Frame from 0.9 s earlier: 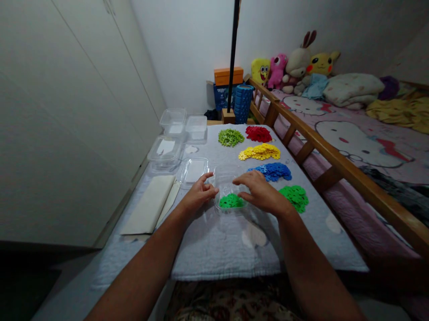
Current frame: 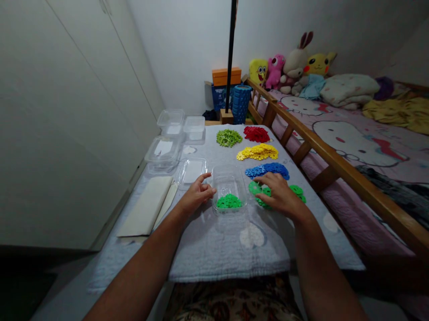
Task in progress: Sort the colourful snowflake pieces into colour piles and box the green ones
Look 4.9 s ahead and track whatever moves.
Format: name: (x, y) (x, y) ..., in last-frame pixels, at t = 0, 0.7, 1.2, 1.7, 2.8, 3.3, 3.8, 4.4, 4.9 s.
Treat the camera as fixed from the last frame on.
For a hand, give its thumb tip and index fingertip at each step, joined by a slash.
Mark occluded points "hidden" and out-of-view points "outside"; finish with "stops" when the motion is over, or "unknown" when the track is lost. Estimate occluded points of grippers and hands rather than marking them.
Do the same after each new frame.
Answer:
green snowflake piece: (255, 188) (232, 191) (232, 191) (232, 191) hidden hidden hidden hidden hidden
green snowflake piece: hidden hidden (277, 195) (272, 194) (229, 190) (229, 190) (229, 190) hidden hidden
green snowflake piece: hidden hidden hidden hidden (283, 190) (284, 196) (235, 187) (231, 190) (231, 190)
right hand: (257, 194)/(252, 183) (253, 185)/(249, 175) (275, 202)/(270, 193) (268, 200)/(264, 191) (276, 194)/(274, 183) (281, 201)/(277, 192) (235, 192)/(230, 183) (265, 185)/(262, 179) (262, 198)/(261, 193)

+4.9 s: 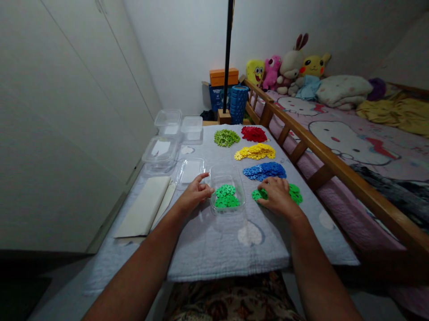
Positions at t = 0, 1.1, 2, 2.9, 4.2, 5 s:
green snowflake piece: (263, 193) (229, 184) (229, 184) hidden hidden hidden
right hand: (260, 197)/(259, 192) (264, 184)/(262, 180) (247, 186)/(244, 177) (268, 186)/(266, 181) (280, 200)/(276, 191) (236, 183)/(236, 172)

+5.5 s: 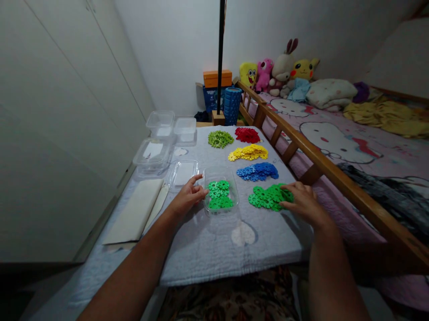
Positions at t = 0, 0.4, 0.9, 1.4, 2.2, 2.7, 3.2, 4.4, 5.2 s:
green snowflake piece: (287, 194) (285, 195) (264, 187) hidden hidden hidden hidden hidden hidden
right hand: (283, 201)/(279, 190) (282, 202)/(278, 188) (260, 192)/(257, 180) (217, 187)/(215, 176) (284, 187)/(285, 182) unknown

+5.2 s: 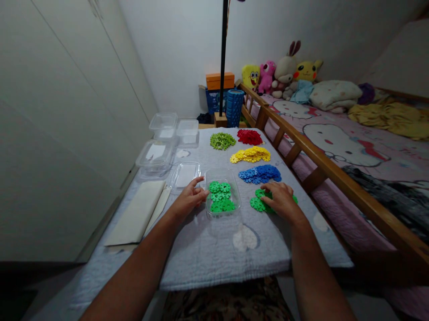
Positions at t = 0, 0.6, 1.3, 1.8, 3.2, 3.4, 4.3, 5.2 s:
green snowflake piece: (267, 194) (236, 185) hidden hidden hidden hidden hidden hidden
green snowflake piece: hidden hidden hidden hidden (260, 199) (259, 201) (220, 184) hidden
left hand: (211, 192)/(207, 180) (211, 191)/(207, 180) (209, 190)/(206, 179) (209, 190)/(206, 179) (207, 186)/(203, 177) (208, 186)/(205, 178) (208, 186)/(205, 179) (200, 181)/(203, 177)
right hand: (264, 196)/(260, 191) (237, 179)/(233, 176) (264, 182)/(261, 180) (262, 194)/(258, 188) (259, 202)/(255, 195) (258, 207)/(253, 198) (220, 190)/(217, 182) (263, 205)/(259, 195)

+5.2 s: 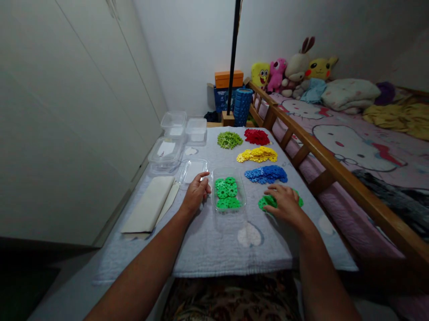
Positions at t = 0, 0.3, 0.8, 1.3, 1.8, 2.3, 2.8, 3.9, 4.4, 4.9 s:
green snowflake piece: (269, 202) (269, 203) (244, 192) hidden hidden hidden hidden hidden hidden hidden
green snowflake piece: hidden hidden hidden hidden (278, 205) (278, 206) (243, 195) hidden hidden hidden
green snowflake piece: hidden hidden hidden hidden hidden hidden hidden (271, 198) (238, 195) hidden
left hand: (208, 178)/(210, 175) (210, 178)/(211, 175) (211, 179)/(211, 175) (215, 183)/(213, 176) stops
right hand: (267, 204)/(264, 195) (268, 207)/(263, 200) (247, 198)/(242, 187) (251, 196)/(247, 184) (276, 209)/(272, 201) (277, 208)/(273, 204) (253, 192)/(251, 193) (269, 201)/(267, 199) (242, 194)/(239, 195) (279, 188)/(274, 186)

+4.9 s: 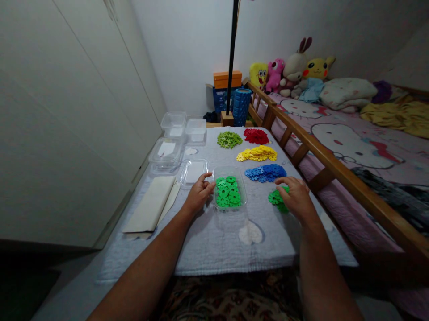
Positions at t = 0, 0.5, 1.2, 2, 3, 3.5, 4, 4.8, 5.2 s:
green snowflake piece: hidden (285, 196) (261, 189) hidden hidden hidden hidden hidden hidden
right hand: (279, 187)/(274, 185) (282, 201)/(279, 193) (260, 195)/(258, 185) (253, 179)/(251, 173) unknown

